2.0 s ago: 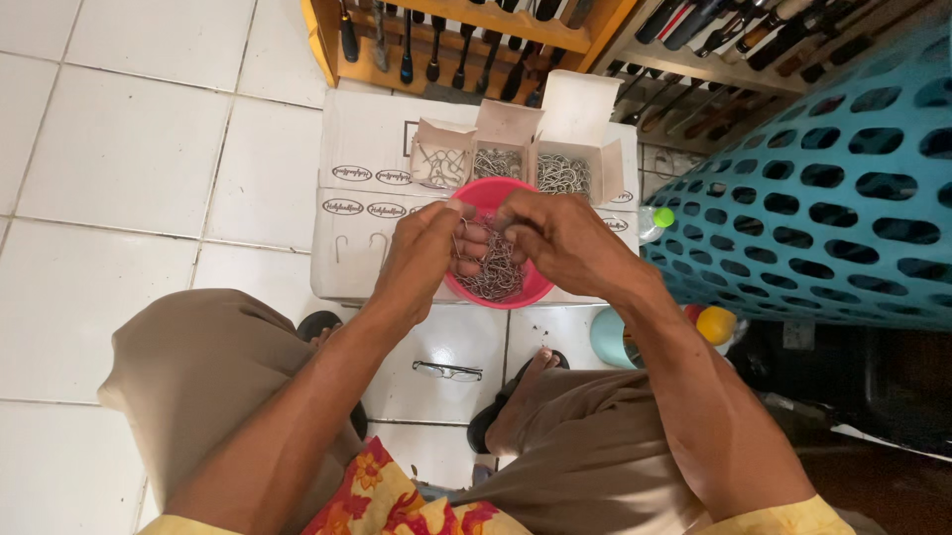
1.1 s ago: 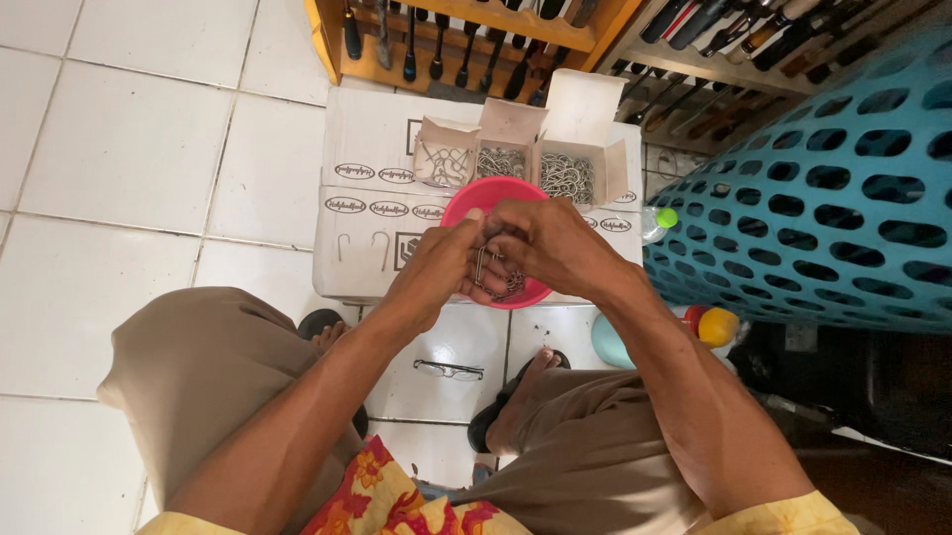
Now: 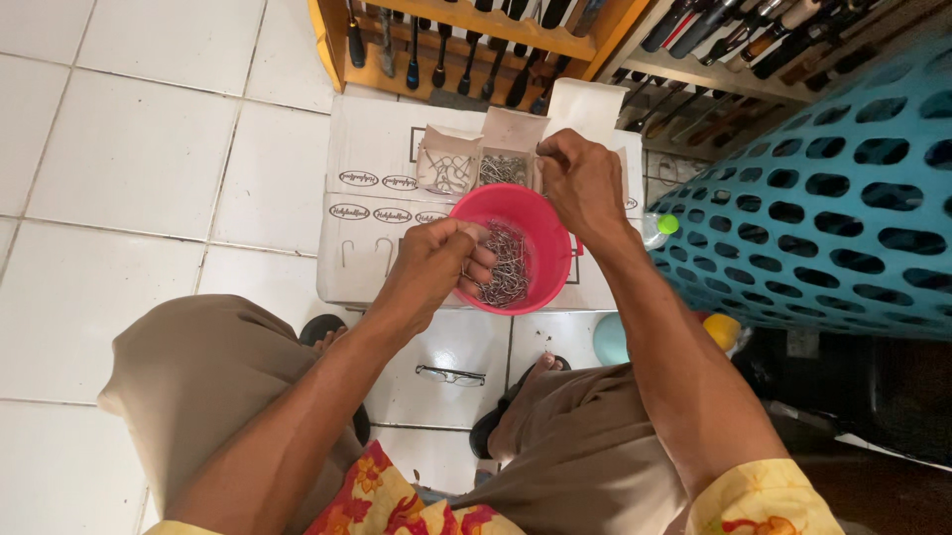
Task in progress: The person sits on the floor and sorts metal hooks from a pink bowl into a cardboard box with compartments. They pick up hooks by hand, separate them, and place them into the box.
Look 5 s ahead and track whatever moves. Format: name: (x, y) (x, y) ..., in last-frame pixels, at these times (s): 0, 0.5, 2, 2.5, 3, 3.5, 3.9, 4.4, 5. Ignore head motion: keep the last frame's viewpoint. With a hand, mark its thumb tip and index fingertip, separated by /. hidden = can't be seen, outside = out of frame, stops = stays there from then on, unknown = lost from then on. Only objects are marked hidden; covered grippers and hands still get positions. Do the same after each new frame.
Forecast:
large silver fishing hook: (470, 254) hidden (482, 239) (486, 243) (473, 238) (468, 242) (464, 245) (476, 257) (476, 259)
silver fishing hook: hidden hidden (501, 239) (499, 244) (490, 234) (496, 232) (492, 240) (486, 250) (482, 252)
left hand: (472, 235)/(491, 239) (457, 218)/(475, 218) (473, 234)/(484, 235) (476, 239)/(486, 238) (468, 228)/(477, 232) (481, 239)/(493, 243) (463, 212)/(485, 229) (470, 210)/(503, 238) (474, 212)/(501, 252)
right hand: (544, 160)/(538, 148) (514, 192)/(501, 188) (516, 239)/(505, 249) (518, 239)/(506, 244) (506, 248)/(494, 232) (510, 222)/(502, 227) (521, 224)/(510, 226) (503, 239)/(489, 241) (496, 249)/(480, 253)

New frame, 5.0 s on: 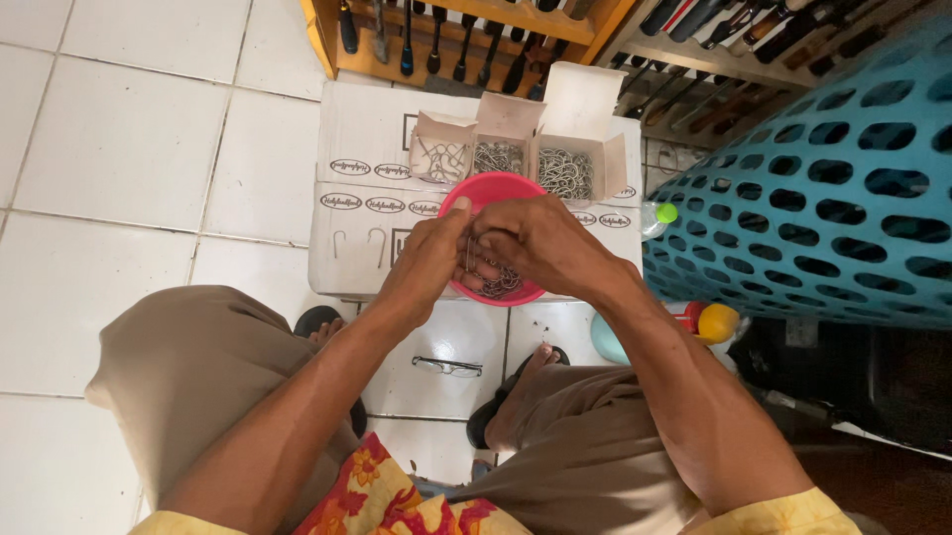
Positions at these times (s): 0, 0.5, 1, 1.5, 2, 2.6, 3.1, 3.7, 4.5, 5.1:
silver fishing hook: (474, 242) (477, 242) (476, 234) (475, 227) (473, 219) (468, 216) (453, 202) (441, 194) (429, 165) (424, 159)
left hand: (466, 201)/(494, 242) (467, 198)/(497, 239) (473, 235)/(500, 239) (473, 235)/(499, 235) (472, 223)/(487, 228) (465, 215)/(479, 222) (450, 211)/(462, 216) (436, 203)/(449, 202) (427, 168)/(430, 164) (423, 166)/(424, 163)
right hand: (488, 238)/(472, 243) (489, 239)/(471, 242) (491, 239)/(475, 243) (487, 230)/(469, 227) (484, 214)/(472, 211) (482, 216)/(465, 207) (496, 258)/(487, 253) (497, 276)/(488, 266) (510, 264)/(500, 264) (513, 263)/(508, 258)

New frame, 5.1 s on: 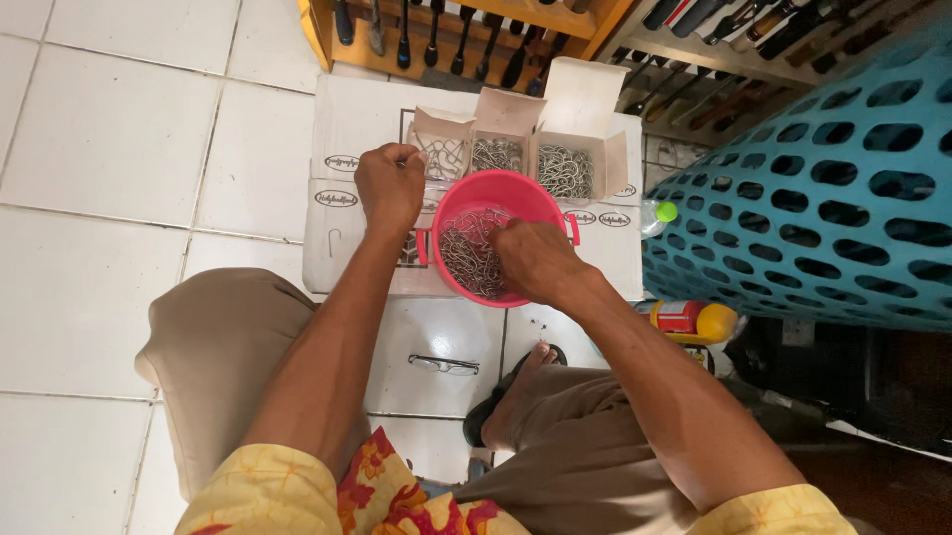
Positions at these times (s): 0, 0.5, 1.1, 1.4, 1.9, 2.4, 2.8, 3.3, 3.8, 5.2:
large silver fishing hook: hidden hidden (414, 217) (423, 222) hidden hidden hidden hidden (479, 237) (420, 201)
silver fishing hook: hidden hidden hidden hidden hidden (489, 213) (507, 218) (507, 211) (489, 233) (532, 134)
left hand: (419, 160)/(421, 156) (435, 144)/(446, 143) (429, 176)/(449, 179) (435, 181)/(454, 185) (449, 194)/(464, 197) (475, 213)/(482, 201) (489, 227)/(504, 228) (489, 222)/(501, 227) (473, 183)/(499, 212) (410, 164)/(439, 178)
right hand: (511, 260)/(506, 254) (499, 253)/(502, 251) (476, 260)/(487, 252) (474, 246)/(484, 240) (504, 245)/(504, 234) (519, 223)/(509, 223) (520, 212)/(511, 209) (516, 214)/(507, 209) (498, 232)/(486, 224) (541, 139)/(533, 135)

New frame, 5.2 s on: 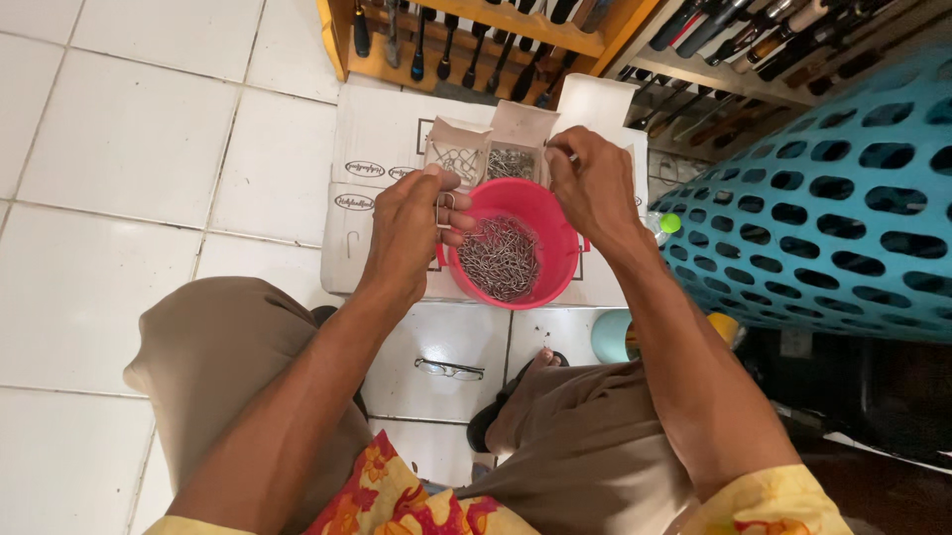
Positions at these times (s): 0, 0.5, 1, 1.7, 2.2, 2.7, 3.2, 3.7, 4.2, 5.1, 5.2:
large silver fishing hook: (442, 207) (457, 216) (463, 220) hidden hidden hidden (478, 243) (484, 245) hidden hidden hidden
silver fishing hook: hidden hidden hidden (524, 238) (521, 230) (512, 227) (505, 224) (493, 240) (514, 215) (453, 156) (450, 159)
left hand: (434, 171)/(460, 185) (454, 181)/(474, 195) (460, 186)/(480, 198) (509, 238)/(516, 236) (505, 228)/(509, 234) (504, 229)/(514, 245) (477, 189)/(507, 218) (481, 192)/(510, 218) (505, 226)/(515, 228) (449, 161)/(453, 159) (442, 164)/(450, 165)
right hand: (557, 151)/(548, 147) (508, 253)/(500, 245) (518, 250)/(512, 251) (534, 242)/(522, 238) (537, 225)/(529, 228) (519, 232)/(508, 219) (521, 222)/(512, 214) (503, 238)/(497, 238) (519, 201)/(514, 206) (522, 249)/(520, 246) (522, 253)/(522, 250)

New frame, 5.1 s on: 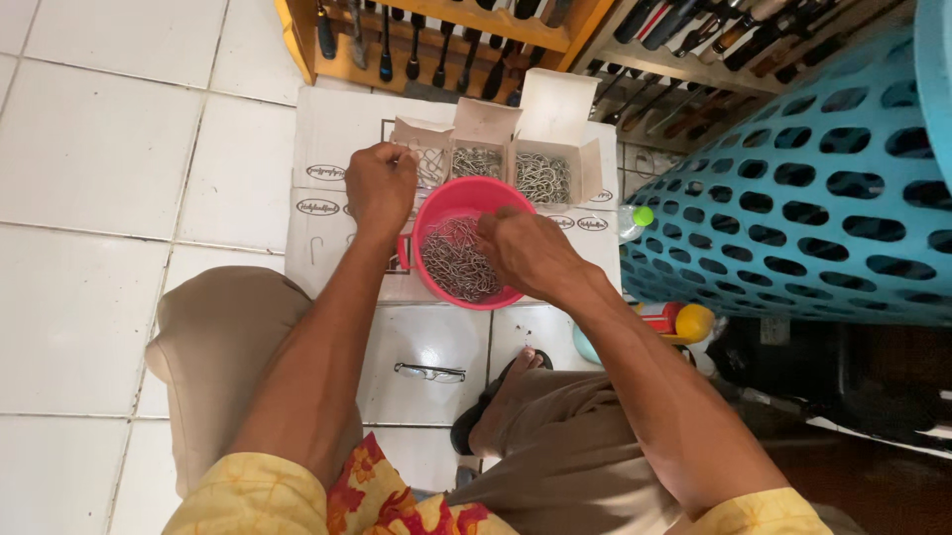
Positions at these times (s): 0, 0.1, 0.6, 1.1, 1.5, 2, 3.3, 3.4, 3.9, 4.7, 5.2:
large silver fishing hook: hidden hidden hidden hidden hidden hidden (452, 252) (454, 251) (413, 214) (411, 199) (420, 207)
silver fishing hook: hidden hidden hidden hidden (476, 224) (478, 227) (459, 243) (462, 233) (502, 148) hidden hidden
left hand: (411, 160)/(415, 157) (405, 163)/(414, 164) (403, 156)/(416, 161) (441, 205)/(457, 225) (453, 227)/(466, 222) (467, 239)/(477, 236) (444, 192)/(484, 217) (444, 193)/(479, 217) (423, 217)/(436, 194) (407, 199)/(416, 173) (413, 207)/(425, 186)
right hand: (488, 246)/(487, 244) (488, 250)/(488, 247) (480, 266)/(476, 262) (485, 244)/(479, 243) (492, 226)/(484, 234) (482, 230)/(470, 230) (465, 236)/(458, 240) (471, 224)/(462, 227) (509, 154)/(505, 146) (451, 238)/(460, 242) (449, 248)/(453, 249)

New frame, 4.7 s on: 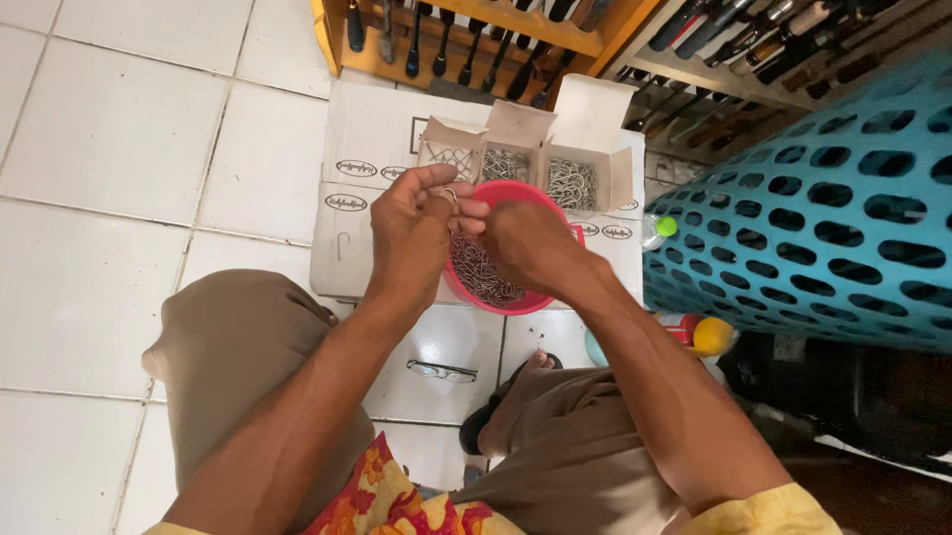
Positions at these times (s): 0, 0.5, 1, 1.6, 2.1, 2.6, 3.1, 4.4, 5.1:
large silver fishing hook: (449, 202) (457, 210) hidden hidden hidden (479, 248) (482, 254) (448, 208) (448, 205)
silver fishing hook: hidden hidden hidden (501, 220) (496, 213) (489, 240) (490, 248) (545, 154) hidden
left hand: (445, 202)/(455, 176) (450, 209)/(463, 188) (466, 212)/(485, 203) (496, 228)/(504, 233) (481, 211)/(495, 220) (465, 194)/(498, 216) (463, 197)/(501, 219) (444, 211)/(454, 183) (446, 195)/(461, 180)
right hand: (482, 242)/(490, 246) (476, 251)/(480, 251) (505, 238)/(500, 237) (509, 229)/(495, 220) (509, 217)/(489, 207) (494, 234)/(482, 217) (498, 240)/(489, 227) (536, 152)/(534, 140) (486, 263)/(486, 257)

